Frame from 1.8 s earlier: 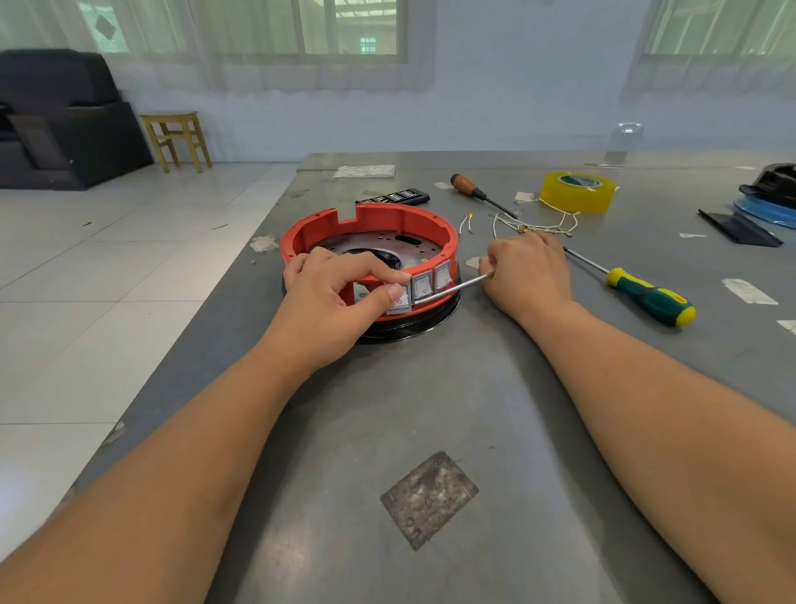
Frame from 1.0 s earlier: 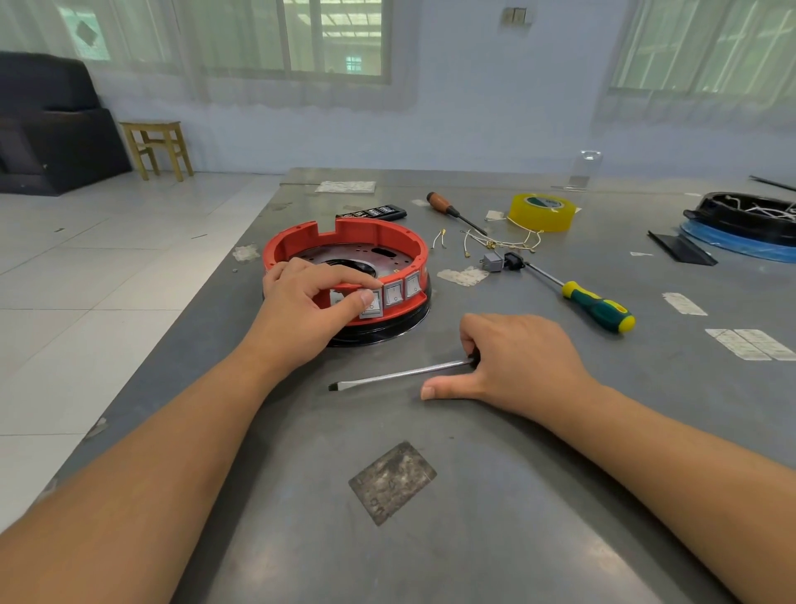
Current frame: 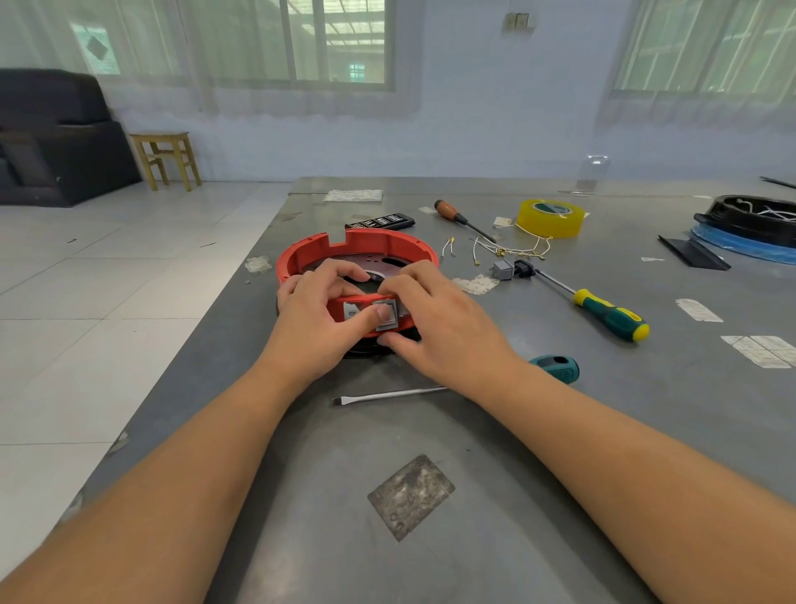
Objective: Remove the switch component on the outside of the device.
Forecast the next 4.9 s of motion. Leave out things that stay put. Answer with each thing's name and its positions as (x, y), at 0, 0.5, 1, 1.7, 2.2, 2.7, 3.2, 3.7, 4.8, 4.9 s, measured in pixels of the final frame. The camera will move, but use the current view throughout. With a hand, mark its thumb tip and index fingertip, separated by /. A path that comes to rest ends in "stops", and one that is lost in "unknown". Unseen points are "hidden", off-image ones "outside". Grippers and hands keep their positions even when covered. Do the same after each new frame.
teal-handled flathead screwdriver: (448, 389) (448, 389) (448, 389) (448, 389) (448, 389) (448, 389) (448, 389) (448, 389) (462, 380) (463, 371)
small gray rocker switch: (386, 314) (398, 304) (411, 299) (489, 261) (488, 270) (480, 269) stops
left hand: (381, 298)/(360, 274) (359, 304)/(384, 274) (402, 318)/(393, 290) (398, 314)/(393, 283) (398, 315)/(391, 284) (398, 314)/(392, 283) (399, 313)/(392, 282) (395, 307)/(391, 281) (387, 296)/(386, 285) (385, 297)/(387, 283)
right hand: (381, 338)/(384, 290) (389, 322)/(395, 285) (406, 317)/(405, 281) (490, 270)/(483, 252) (500, 281)/(482, 254) (503, 269)/(484, 256) (477, 271)/(474, 257) (474, 267)/(472, 247) (459, 375)/(464, 369) (462, 367)/(458, 362)

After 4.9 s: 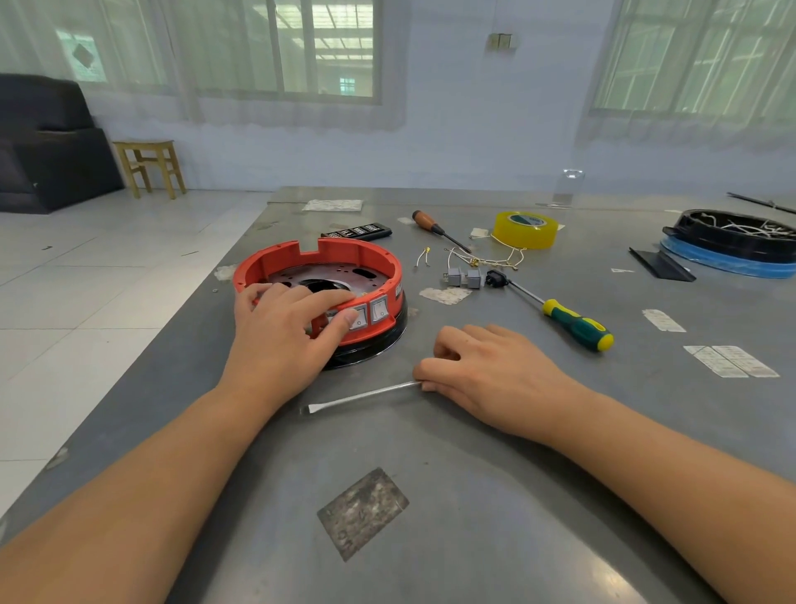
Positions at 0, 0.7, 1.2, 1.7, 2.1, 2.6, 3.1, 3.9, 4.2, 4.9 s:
teal-handled flathead screwdriver: (423, 382) (455, 319) (466, 320) (460, 313) (446, 290) (460, 300) (467, 333) (464, 323) (461, 316) (453, 302)
small gray rocker switch: (357, 318) (357, 318) (357, 318) (347, 322) (348, 324) (344, 326) (346, 329) stops
left hand: (347, 306)/(351, 293) (336, 306)/(344, 288) (340, 303)/(348, 287) (354, 313)/(351, 299) (356, 317)/(360, 300) (350, 322)/(358, 305) (349, 324)/(356, 306) (351, 317)/(357, 308) stops
right hand: (423, 378)/(422, 373) (456, 317)/(463, 325) (467, 322)/(479, 329) (453, 319)/(476, 331) (442, 275)/(462, 291) (444, 301)/(472, 302) (464, 329)/(483, 345) (440, 324)/(482, 344) (435, 318)/(471, 331) (429, 306)/(463, 311)

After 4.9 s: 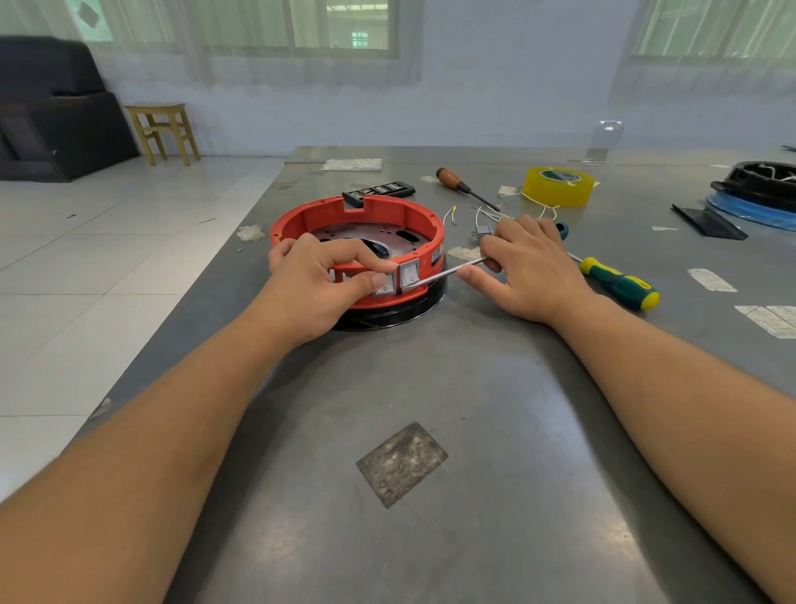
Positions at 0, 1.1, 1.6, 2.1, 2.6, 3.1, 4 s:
teal-handled flathead screwdriver: (485, 259) (500, 266) (479, 248) (499, 259) (515, 294) (499, 281) (485, 262)
right hand: (461, 262)/(495, 269) (469, 273)/(511, 289) (472, 231)/(494, 245) (469, 263)/(514, 271) (488, 289)/(524, 314) (463, 284)/(507, 299) (453, 266)/(493, 266)

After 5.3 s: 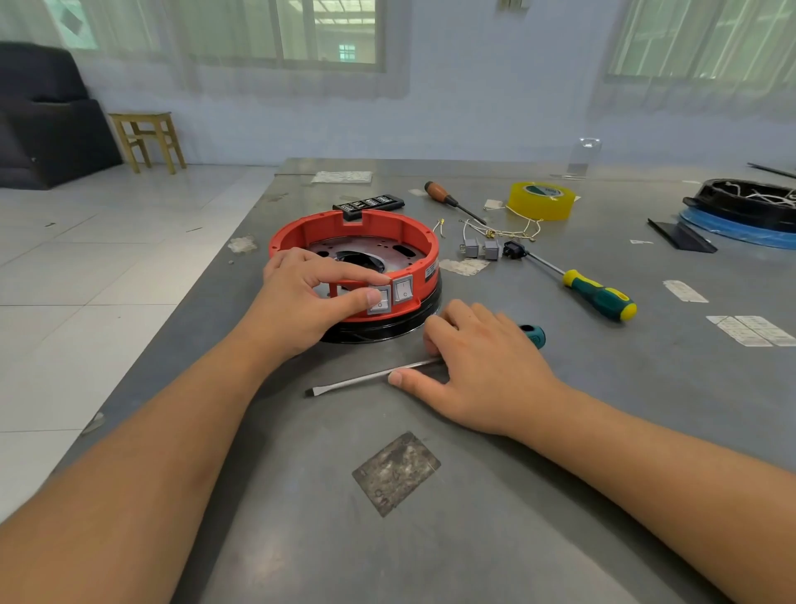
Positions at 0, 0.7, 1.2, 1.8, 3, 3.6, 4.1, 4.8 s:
small gray rocker switch: (379, 299) (381, 299) (412, 278) (410, 277) (467, 277) (455, 228) (449, 250) (451, 245)
left hand: (378, 287)/(385, 269) (379, 296)/(379, 253) (363, 288)/(387, 264) (397, 295)/(400, 271) (386, 294)/(381, 268) (378, 287)/(373, 271) (377, 286)/(374, 269) (368, 285)/(364, 274)
right hand: (394, 369)/(435, 355) (376, 315)/(389, 285) (405, 295)/(418, 262) (411, 294)/(413, 256) (461, 291)/(460, 265) (455, 229)/(458, 216) (445, 250)/(448, 233) (420, 337)/(428, 337)

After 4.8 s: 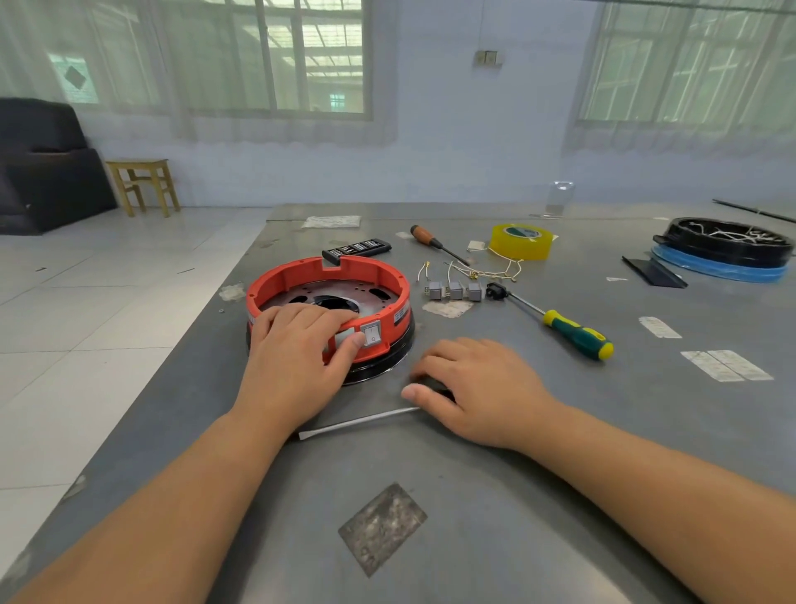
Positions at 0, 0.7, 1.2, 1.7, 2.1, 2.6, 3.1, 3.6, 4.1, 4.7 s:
teal-handled flathead screwdriver: (420, 406) (438, 385) (461, 350) (463, 344) (474, 344) (469, 349) (465, 329) (450, 301) (461, 312) (482, 342)
left hand: (355, 334)/(351, 322) (360, 323)/(356, 316) (344, 321)/(347, 322) (327, 316)/(338, 312) (328, 317)/(338, 310) (329, 322)/(339, 310) (340, 330)/(346, 308) (342, 334)/(350, 323) stops
right hand: (405, 385)/(415, 382) (445, 381)/(438, 381) (466, 353)/(454, 346) (480, 356)/(466, 339) (487, 353)/(473, 342) (479, 355)/(480, 354) (464, 329)/(482, 329) (463, 296)/(467, 289) (467, 314)/(482, 307) (475, 341)/(507, 347)

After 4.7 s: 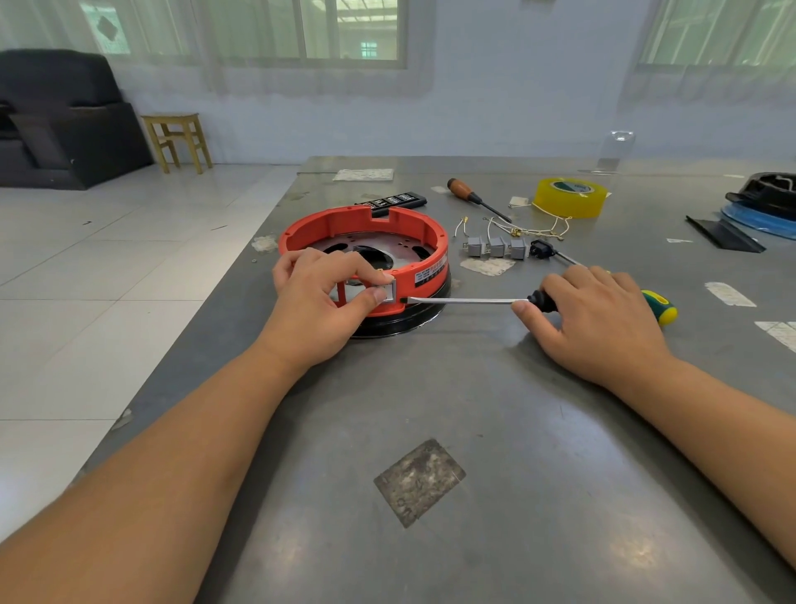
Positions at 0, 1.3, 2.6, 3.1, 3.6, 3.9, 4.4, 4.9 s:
teal-handled flathead screwdriver: (526, 301) (494, 271) (510, 287) (523, 281) (515, 285) (510, 276) (511, 269) (509, 267)
right hand: (520, 299)/(554, 308) (502, 224)/(517, 254) (497, 245)/(557, 296) (507, 243)/(568, 270) (499, 243)/(557, 281) (487, 240)/(559, 283) (486, 271)/(546, 267) (492, 271)/(537, 264)

